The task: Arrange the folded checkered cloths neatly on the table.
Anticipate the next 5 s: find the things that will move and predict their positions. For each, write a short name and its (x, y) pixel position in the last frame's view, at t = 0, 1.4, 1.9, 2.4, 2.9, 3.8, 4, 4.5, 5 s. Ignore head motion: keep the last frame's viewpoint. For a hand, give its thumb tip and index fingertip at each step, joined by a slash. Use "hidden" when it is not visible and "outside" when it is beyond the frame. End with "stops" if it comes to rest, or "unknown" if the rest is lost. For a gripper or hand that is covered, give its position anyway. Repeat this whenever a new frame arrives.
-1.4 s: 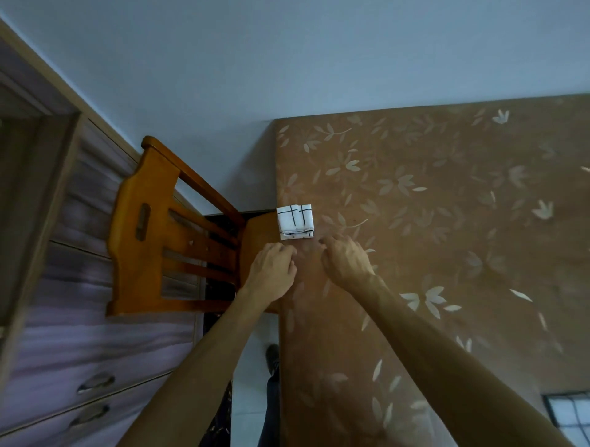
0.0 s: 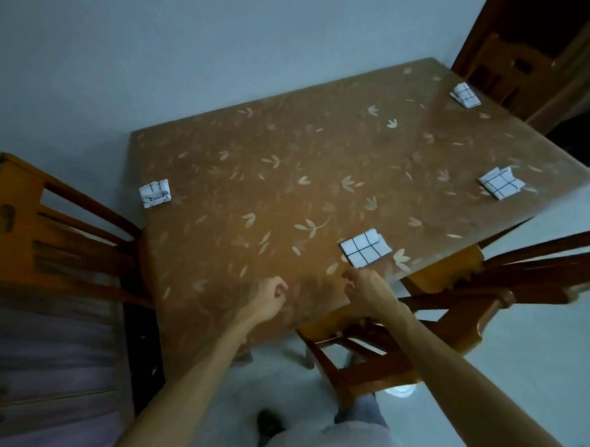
folded white checkered cloth: (365, 248) (351, 268) stops
folded white checkered cloth: (502, 182) (502, 182) (502, 182) (502, 182) (502, 182) (502, 182) (502, 182) (504, 181) (489, 191)
left hand: (281, 291)/(287, 286) (348, 279)/(342, 268) (344, 279)/(342, 271) (389, 318)/(389, 308) (466, 306)/(469, 299) outside (581, 209)/(576, 205) (530, 182)/(525, 176) (506, 194)/(497, 186)
right hand: (350, 285)/(344, 276) (375, 267)/(361, 258) (383, 269)/(374, 264) (423, 302)/(410, 296) (521, 298)/(508, 297) outside outside (563, 170)/(548, 168) (522, 187)/(506, 182)

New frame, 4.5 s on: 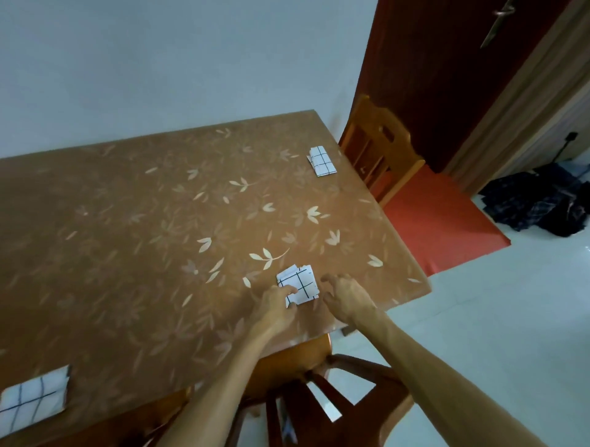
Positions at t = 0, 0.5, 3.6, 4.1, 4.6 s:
folded white checkered cloth: (298, 284) (297, 289) (272, 313) stops
right hand: (327, 293)/(324, 283) (309, 298)/(304, 285) unknown

